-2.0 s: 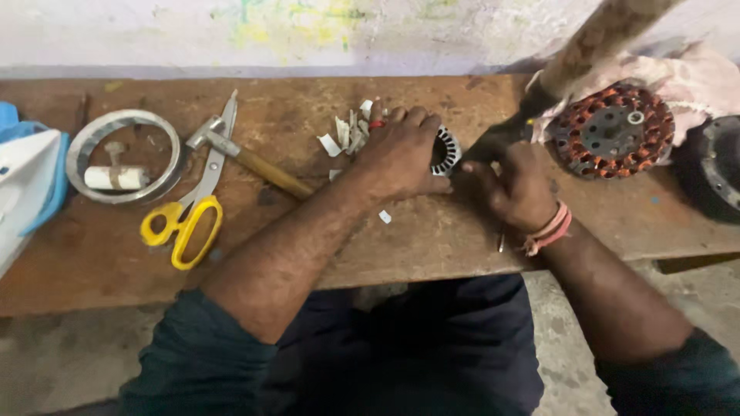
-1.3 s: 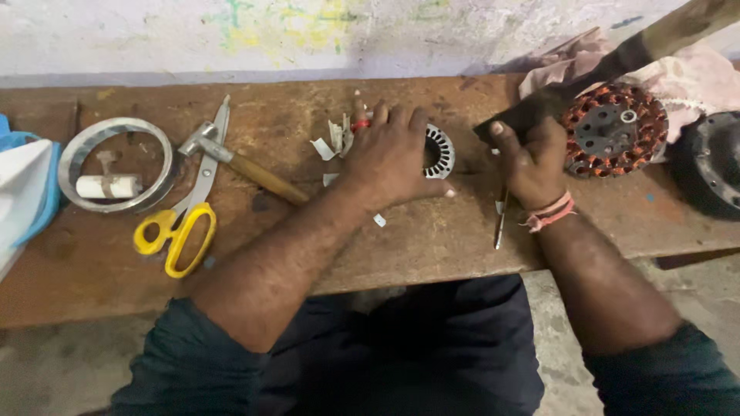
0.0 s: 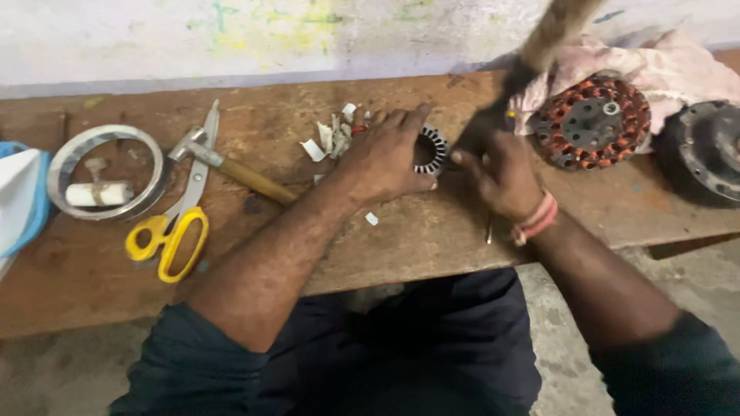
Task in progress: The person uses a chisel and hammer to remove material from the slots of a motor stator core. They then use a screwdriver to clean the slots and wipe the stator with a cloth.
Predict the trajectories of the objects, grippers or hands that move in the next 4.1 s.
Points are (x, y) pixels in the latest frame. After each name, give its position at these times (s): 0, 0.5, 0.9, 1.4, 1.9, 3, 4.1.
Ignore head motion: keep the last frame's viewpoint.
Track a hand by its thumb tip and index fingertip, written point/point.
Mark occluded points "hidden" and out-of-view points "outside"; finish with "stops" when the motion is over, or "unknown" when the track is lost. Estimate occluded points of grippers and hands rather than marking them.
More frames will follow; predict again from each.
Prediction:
wooden-handled flat chisel: (516, 83) (507, 78) (519, 77) (513, 93) (509, 88) (549, 67) (511, 70)
right hand: (455, 153)/(461, 146) (457, 149)/(480, 150) (457, 153)/(471, 147) (458, 157)/(465, 142) (456, 159)/(463, 150) (472, 134)/(474, 131) (462, 140)/(466, 131)

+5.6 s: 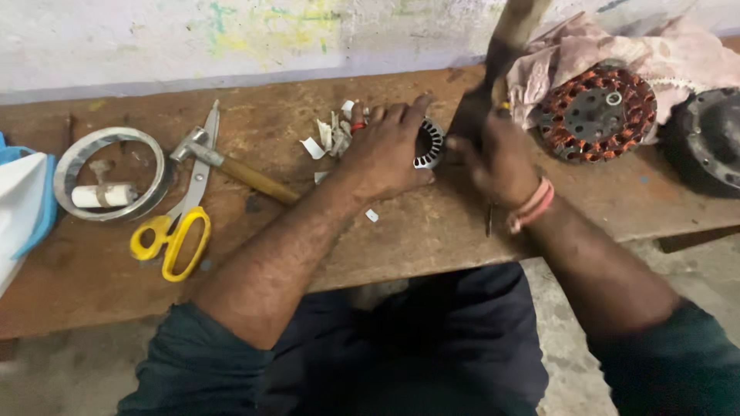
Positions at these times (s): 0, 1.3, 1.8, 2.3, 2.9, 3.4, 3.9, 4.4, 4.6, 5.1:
wooden-handled flat chisel: (497, 67) (550, 64) (497, 61) (500, 74) (509, 75) (497, 55) (496, 56) (505, 73) (496, 61) (492, 50)
right hand: (453, 141)/(480, 134) (473, 123)/(476, 124) (457, 134)/(462, 114) (458, 141)/(462, 122) (454, 141)/(459, 125) (454, 136)/(470, 122) (453, 136)/(462, 124) (453, 137)/(464, 118) (454, 133)/(469, 123) (454, 131)/(462, 110)

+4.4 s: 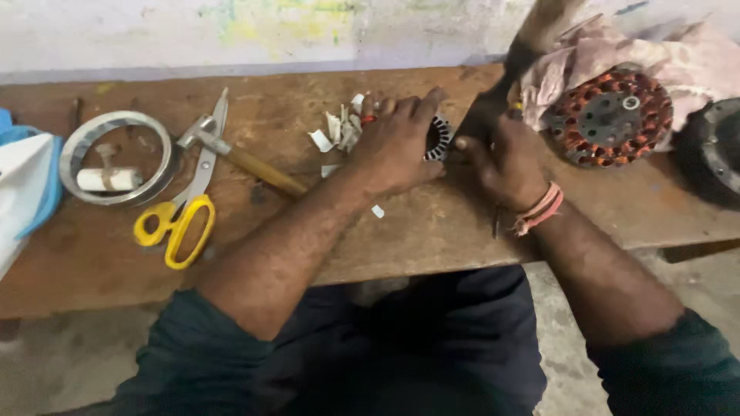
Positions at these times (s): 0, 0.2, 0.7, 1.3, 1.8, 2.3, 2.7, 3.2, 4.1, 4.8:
wooden-handled flat chisel: (513, 69) (505, 57) (501, 46) (573, 59) (564, 61) (515, 62) (502, 59) (496, 54) (529, 59) (525, 68)
left hand: (437, 172)/(434, 87) (435, 172)/(431, 88) (436, 172)/(428, 88) (443, 175)/(419, 75) (443, 191)/(441, 87) (440, 187)/(432, 88) (442, 181)/(437, 82) (445, 180)/(437, 79) (434, 180)/(418, 83) (435, 180)/(420, 86)
right hand: (459, 134)/(470, 115) (459, 130)/(475, 120) (460, 128)/(469, 107) (498, 109)/(498, 105) (481, 119)/(485, 123) (465, 125)/(474, 107) (461, 124)/(467, 110) (456, 117)/(455, 110) (457, 117)/(452, 117) (461, 124)/(454, 122)

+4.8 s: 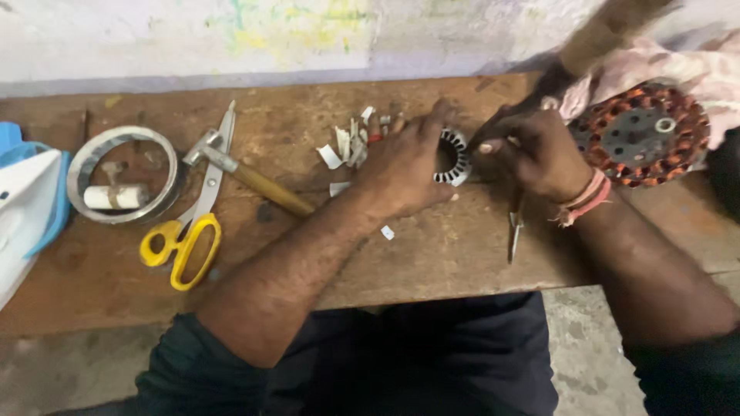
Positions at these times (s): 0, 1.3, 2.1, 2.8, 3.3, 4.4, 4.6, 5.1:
wooden-handled flat chisel: (553, 83) (516, 63) (537, 80) (553, 81) (519, 57) (370, 48) (347, 48) (401, 36)
left hand: (450, 198)/(437, 98) (451, 199)/(435, 101) (452, 200)/(434, 97) (451, 196)/(432, 100) (450, 197)/(429, 104) (433, 96)/(431, 109) (411, 83)/(407, 94) (448, 88)/(434, 93)
right hand: (480, 140)/(473, 137) (478, 129)/(474, 123) (474, 143)/(472, 140) (483, 140)/(473, 138) (478, 133)/(481, 122) (486, 164)/(500, 89) (464, 206)/(477, 98) (456, 203)/(478, 102)

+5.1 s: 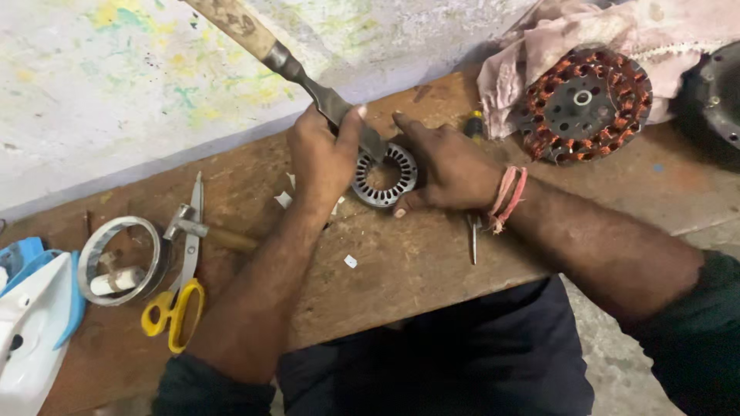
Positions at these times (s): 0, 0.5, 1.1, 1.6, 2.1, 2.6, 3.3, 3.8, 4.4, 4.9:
wooden-handled flat chisel: (301, 76) (309, 70) (326, 73) (325, 68) (462, 67) (413, 69) (442, 46) (428, 63) (431, 50) (432, 68)
left hand: (360, 108)/(351, 115) (369, 123)/(357, 112) (376, 127)/(365, 123) (381, 123)/(365, 103) (394, 170)/(369, 109) (381, 212)/(391, 133) (391, 215)/(380, 118) (392, 213)/(374, 113) (393, 213)/(379, 115) (394, 212)/(381, 116)
right hand: (400, 211)/(397, 112) (400, 213)/(396, 112) (400, 214)/(402, 108) (399, 178)/(403, 97) (413, 155)/(416, 144) (399, 172)/(402, 159) (410, 139)/(415, 112) (401, 165)/(407, 149) (408, 142)/(406, 109) (405, 162)/(408, 149)

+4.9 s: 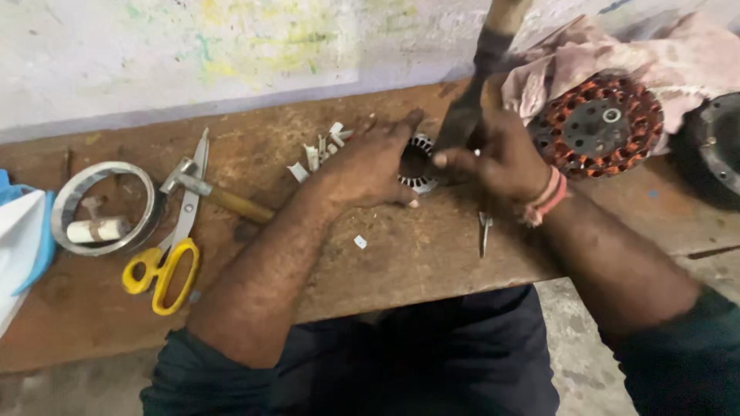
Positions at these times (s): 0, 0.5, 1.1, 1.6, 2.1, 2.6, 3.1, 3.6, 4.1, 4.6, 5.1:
wooden-handled flat chisel: (483, 67) (473, 67) (491, 74) (481, 57) (577, 52) (564, 52) (558, 54) (539, 60) (533, 53) (501, 54) (497, 53)
small slotted steel stator core: (414, 163) (415, 165) (413, 161) (418, 160) (415, 164) (418, 150) (416, 152) (429, 187) (422, 169) (422, 168) (417, 163)
left hand: (416, 204)/(416, 108) (413, 204)/(415, 111) (412, 202)/(416, 106) (418, 202)/(419, 104) (419, 189)/(411, 126) (439, 165)/(416, 163) (426, 142)/(410, 163) (444, 143)/(426, 152) (410, 159)/(418, 131) (421, 211)/(416, 122) (420, 204)/(416, 120)
right hand: (438, 155)/(444, 143) (438, 152)/(443, 135) (441, 158)/(445, 143) (443, 147)/(447, 130) (496, 94)/(511, 88) (491, 100)/(508, 99) (487, 105)/(505, 98) (485, 114)/(498, 94) (477, 128)/(483, 119) (460, 129)/(464, 101) (457, 131)/(461, 103)

